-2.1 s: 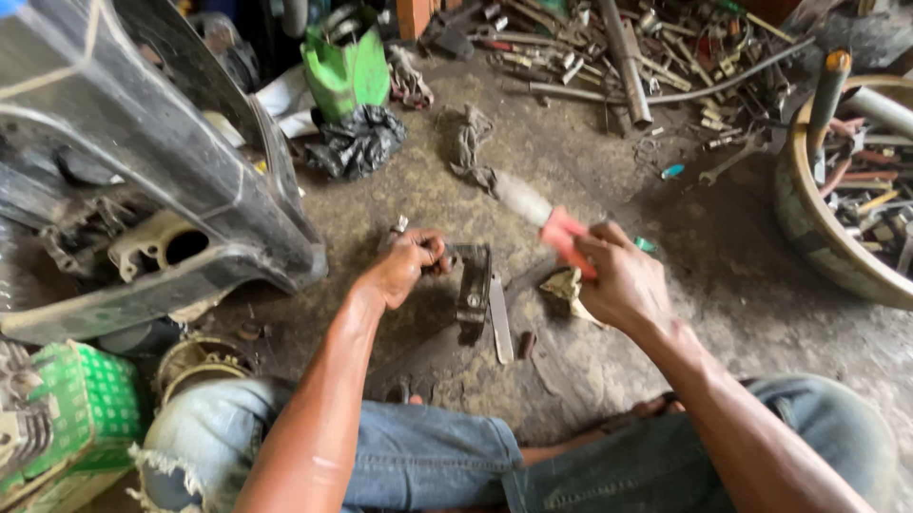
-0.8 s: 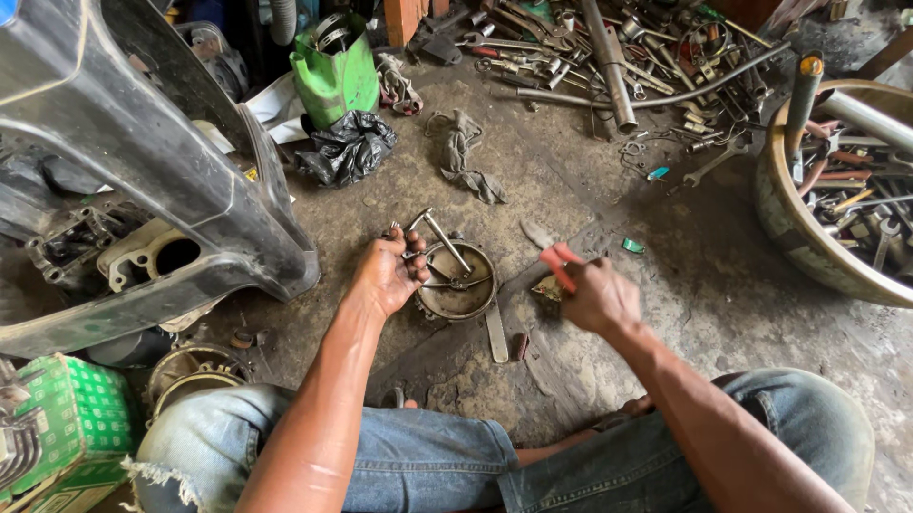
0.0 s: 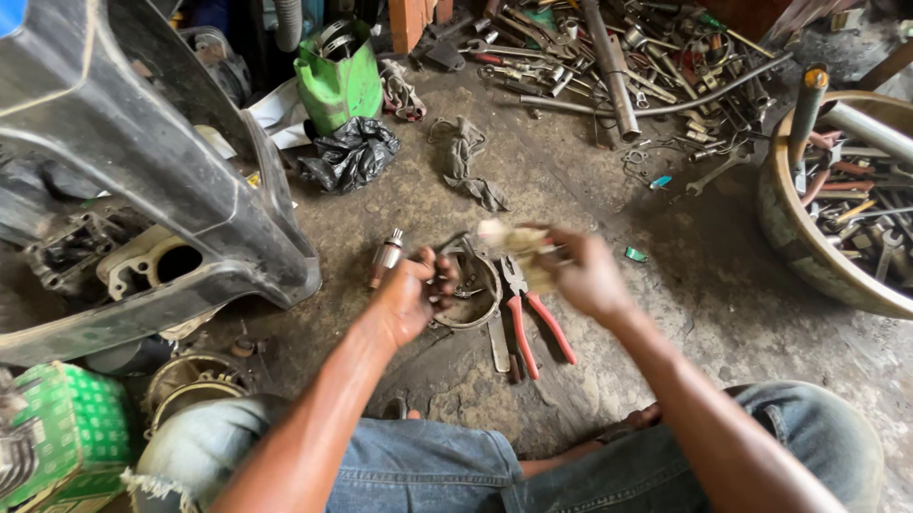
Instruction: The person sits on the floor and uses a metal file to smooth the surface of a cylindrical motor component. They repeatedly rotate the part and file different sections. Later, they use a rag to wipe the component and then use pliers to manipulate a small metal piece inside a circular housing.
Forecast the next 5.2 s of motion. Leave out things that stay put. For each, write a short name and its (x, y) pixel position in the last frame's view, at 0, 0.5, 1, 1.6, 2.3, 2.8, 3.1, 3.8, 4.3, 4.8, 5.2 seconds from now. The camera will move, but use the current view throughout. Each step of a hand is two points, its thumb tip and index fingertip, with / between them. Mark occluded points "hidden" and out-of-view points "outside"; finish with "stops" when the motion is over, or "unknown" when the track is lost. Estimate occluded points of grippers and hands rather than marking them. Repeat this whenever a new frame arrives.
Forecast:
crumpled beige rag: (519, 245) (483, 247) (503, 272) (491, 289) (475, 301) (498, 242) (488, 269) (482, 264) (538, 250) (478, 277) (483, 260)
metal shaft with lever arm: (465, 245) (464, 264) (481, 264) (473, 264) (459, 255) (451, 243) (477, 253) (471, 241) (441, 234) (466, 255) (463, 231)
left hand: (435, 265)/(436, 264) (460, 279)/(469, 276) (470, 277)/(469, 282) (455, 279)/(456, 267) (426, 271)/(423, 263) (426, 264)/(416, 252) (463, 283)/(460, 275) (442, 266)/(438, 255) (410, 250)/(404, 243) (447, 274)/(447, 259) (434, 256)/(424, 244)
right hand: (541, 256)/(524, 227) (487, 273)/(495, 246) (508, 258)/(497, 269) (501, 265)/(485, 276) (478, 299)/(488, 312) (506, 266)/(499, 246) (487, 275)/(490, 249) (480, 273)/(485, 282) (536, 261)/(545, 241) (484, 266)/(491, 273) (488, 270)/(495, 273)

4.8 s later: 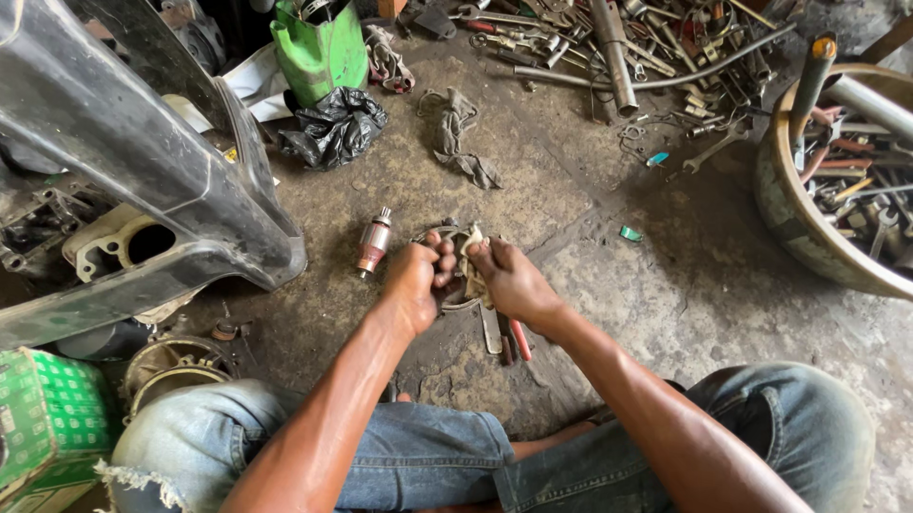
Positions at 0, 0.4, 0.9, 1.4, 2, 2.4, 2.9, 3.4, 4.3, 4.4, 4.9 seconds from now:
crumpled beige rag: (472, 262) (481, 248) (508, 237) (481, 278) (504, 242) (488, 277) (533, 250) (485, 265) (485, 278) (490, 267) (503, 256)
metal shaft with lever arm: (459, 238) (457, 212) (479, 244) (475, 238) (470, 231) (468, 229) (418, 218) (462, 217) (469, 224) (478, 220) (514, 210)
left hand: (439, 258)/(440, 242) (426, 239)/(415, 226) (448, 257)/(449, 250) (435, 248)/(431, 242) (435, 246)/(433, 234) (444, 253)/(438, 236) (385, 234)/(374, 221) (439, 251)/(426, 235) (437, 239)/(436, 227) (430, 229)/(455, 233) (484, 283)/(492, 283)
right hand: (478, 250)/(485, 257) (482, 254)/(489, 257) (529, 228)/(519, 220) (477, 260)/(462, 285) (523, 252)/(509, 236) (482, 261)/(479, 257) (525, 248)/(534, 235) (498, 248)/(495, 248) (491, 264)/(482, 260) (500, 257)/(491, 253) (515, 250)/(523, 238)

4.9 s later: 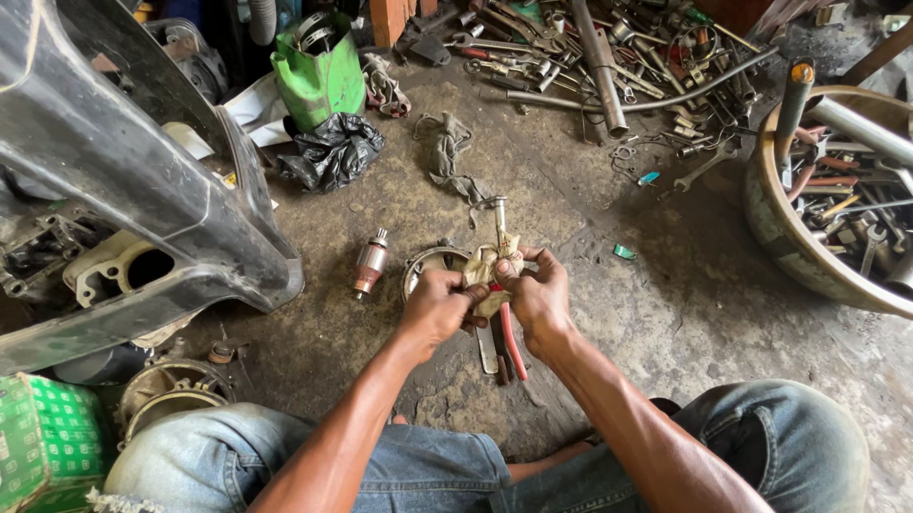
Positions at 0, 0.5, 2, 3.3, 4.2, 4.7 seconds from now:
crumpled beige rag: (491, 271) (465, 289) (476, 271) (487, 268) (470, 274) (509, 282)
metal shaft with lever arm: (501, 225) (438, 251) (475, 247) (486, 275) (452, 255) (423, 265)
left hand: (472, 297)/(480, 297) (453, 255)/(473, 268) (470, 317)/(474, 306) (484, 299)/(498, 302) (470, 319)/(475, 263) (413, 260)/(435, 281)
right hand: (502, 264)/(510, 252) (465, 296)/(468, 287) (476, 284)/(478, 279) (492, 272)/(484, 270) (471, 297)/(471, 267) (510, 286)/(492, 266)

